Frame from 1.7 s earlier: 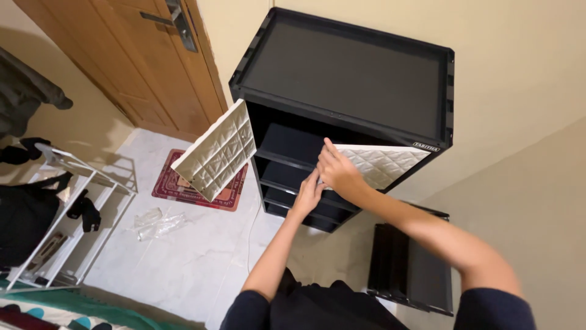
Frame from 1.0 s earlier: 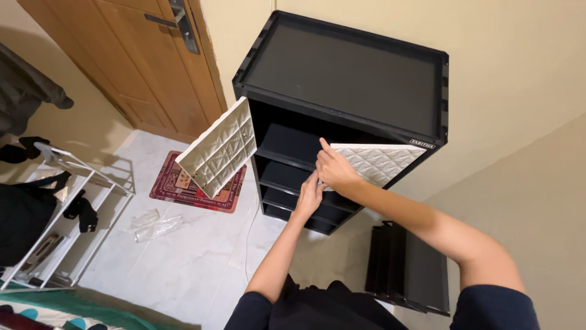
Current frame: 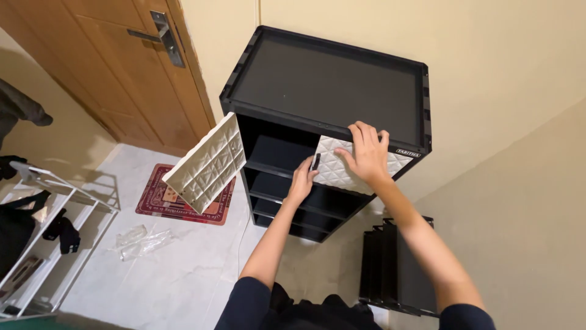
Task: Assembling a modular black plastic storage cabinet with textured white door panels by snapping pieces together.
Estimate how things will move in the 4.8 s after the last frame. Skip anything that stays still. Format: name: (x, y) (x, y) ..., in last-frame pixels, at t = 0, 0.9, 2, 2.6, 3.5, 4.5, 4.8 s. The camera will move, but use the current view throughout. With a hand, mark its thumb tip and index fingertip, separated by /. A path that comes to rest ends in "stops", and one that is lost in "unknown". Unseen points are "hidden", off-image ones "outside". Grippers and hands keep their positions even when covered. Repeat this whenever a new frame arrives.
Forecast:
white quilted cabinet door: (208, 165) (216, 160) (272, 146) (272, 148) (267, 150) (222, 172) (221, 172)
white quilted cabinet door: (357, 167) (358, 166) (358, 166) (358, 166) (354, 169) (408, 220) (410, 221)
left hand: (317, 169)/(315, 155) (180, 180)/(172, 167) (311, 159)/(304, 159) (312, 161)/(307, 161) (301, 165)/(301, 161) (192, 202)/(207, 200) (189, 202)/(204, 199)
right hand: (335, 149)/(350, 125) (332, 139)/(352, 127) (339, 135)/(350, 127) (312, 134)/(331, 124) (307, 174)/(311, 164) (437, 245)/(433, 228) (441, 247)/(436, 229)

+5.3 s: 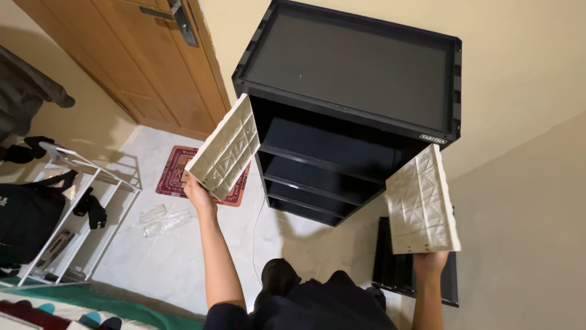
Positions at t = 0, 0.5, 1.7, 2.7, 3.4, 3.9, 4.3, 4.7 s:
white quilted cabinet door: (225, 149) (240, 154) (278, 128) (283, 126) (271, 136) hidden hidden hidden
white quilted cabinet door: (420, 204) (373, 166) (370, 150) (374, 148) (359, 161) hidden hidden hidden
left hand: (191, 171)/(203, 168) (216, 186)/(229, 181) (311, 157)/(311, 157) (320, 147)/(317, 144) (209, 249)/(196, 251) outside outside outside
right hand: (441, 233)/(432, 219) (331, 183)/(327, 184) (327, 147)/(330, 147) (328, 146)/(332, 146) (238, 228)/(239, 217) outside outside outside

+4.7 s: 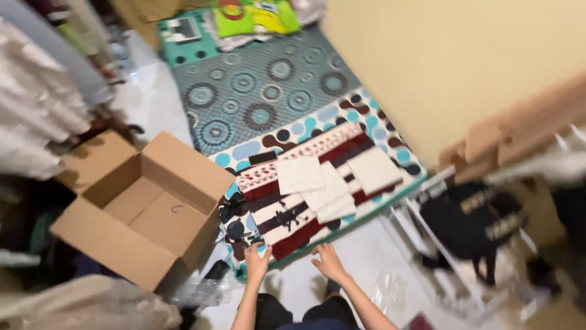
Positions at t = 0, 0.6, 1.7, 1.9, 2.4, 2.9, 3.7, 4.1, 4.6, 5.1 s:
white quilted door panel: (299, 175) (299, 175) (299, 175) (299, 175) (299, 175) (297, 191) (276, 224) (277, 230) (276, 227) (278, 224)
black plastic door handle: hidden hidden (270, 216) (269, 222) (273, 228) (271, 227) (277, 232) (287, 223) (292, 214) (293, 212)
left hand: (273, 245)/(262, 241) (293, 260)/(287, 257) (277, 214)/(277, 215) (270, 219)/(274, 219) (266, 223)/(272, 222) (266, 225)/(270, 221) (274, 225)/(275, 226) (285, 218)/(282, 221) (255, 233)/(242, 237) (257, 230)/(255, 234)
right hand: (312, 261)/(314, 253) (314, 242)/(314, 238) (280, 222)/(279, 218) (287, 208)/(285, 203) (297, 183)/(290, 178) (313, 181)/(310, 176) (284, 202)/(279, 203) (287, 222)/(285, 219) (290, 209)/(289, 211) (290, 209)/(292, 209)

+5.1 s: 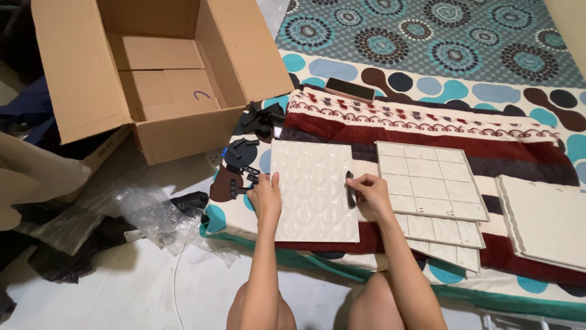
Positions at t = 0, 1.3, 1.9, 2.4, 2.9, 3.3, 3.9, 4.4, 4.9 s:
white quilted door panel: (314, 192) (313, 189) (315, 188) (313, 186) (315, 186) (315, 186) (310, 193) (318, 208) (329, 298)
black plastic door handle: (351, 190) (359, 184) (358, 184) (360, 182) (363, 182) (358, 186) (347, 189) (353, 201) (361, 278)
left hand: (276, 175)/(269, 181) (283, 177)/(277, 176) (286, 178)/(279, 175) (282, 177)/(275, 176) (284, 179)/(277, 176) (285, 179)/(278, 176) (345, 189)/(337, 187) (357, 194)/(351, 202) (360, 278)/(357, 283)
right hand: (349, 180)/(352, 184) (364, 173)/(362, 178) (359, 174)/(359, 174) (363, 172)/(356, 178) (370, 170)/(358, 173) (363, 173)/(358, 165) (352, 173)/(349, 173) (358, 190)/(356, 183) (366, 272)/(358, 252)

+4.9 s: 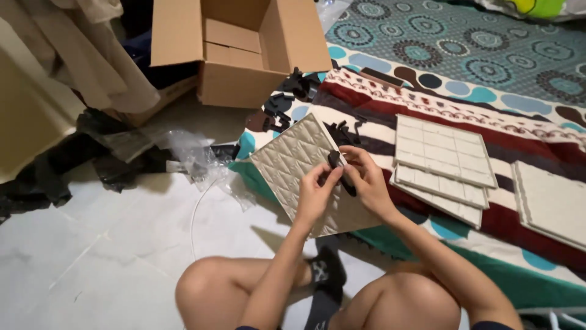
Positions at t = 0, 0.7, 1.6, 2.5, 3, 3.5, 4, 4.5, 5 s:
white quilted door panel: (309, 178) (349, 208) (351, 180) (360, 197) (361, 201) (359, 202) (352, 200) (347, 206) (347, 204)
black plastic door handle: (342, 173) (384, 215) (379, 182) (375, 170) (375, 166) (372, 168) (368, 171) (364, 175) (363, 175)
left hand: (340, 171)/(337, 180) (386, 215)/(380, 222) (378, 191)/(371, 182) (359, 160)/(348, 155) (354, 160)/(341, 155) (352, 162)/(339, 155) (346, 165)/(334, 164) (344, 169)/(332, 167) (342, 169)/(333, 167)
right hand: (346, 168)/(343, 150) (390, 210)/(385, 190) (375, 180)/(383, 172) (368, 178)/(371, 150) (366, 172)/(376, 160) (366, 171)/(374, 163) (362, 171)/(367, 165) (354, 174)/(364, 169) (355, 177)/(360, 169)

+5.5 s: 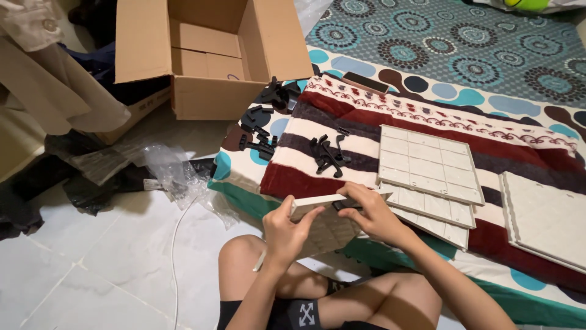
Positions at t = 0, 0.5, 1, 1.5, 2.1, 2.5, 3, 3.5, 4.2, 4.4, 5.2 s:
white quilted door panel: (320, 225) (322, 228) (310, 222) (306, 237) (307, 239) (308, 234) (310, 235) (306, 238) (311, 237) (311, 242) (309, 249)
black plastic door handle: (346, 204) (347, 216) (347, 230) (348, 248) (328, 231) (321, 219) (321, 210) (315, 209) (318, 213) (318, 215) (314, 218)
left hand: (320, 207)/(305, 209) (306, 274)/(292, 292) (306, 323)/(298, 289) (290, 264)/(276, 270) (277, 238)/(261, 242) (275, 220)/(266, 217) (277, 209)/(272, 205) (313, 220)/(308, 205) (313, 221)/(307, 216) (313, 224)/(304, 223) (309, 226)/(305, 230)
right hand: (339, 214)/(340, 197) (360, 254)/(359, 245) (362, 263)/(362, 263) (344, 253)/(357, 219) (345, 242)/(358, 209) (342, 229)/(354, 203) (338, 219)/(353, 197) (319, 215)/(334, 196) (319, 224)/(335, 200) (317, 228)/(332, 201) (311, 228)/(327, 208)

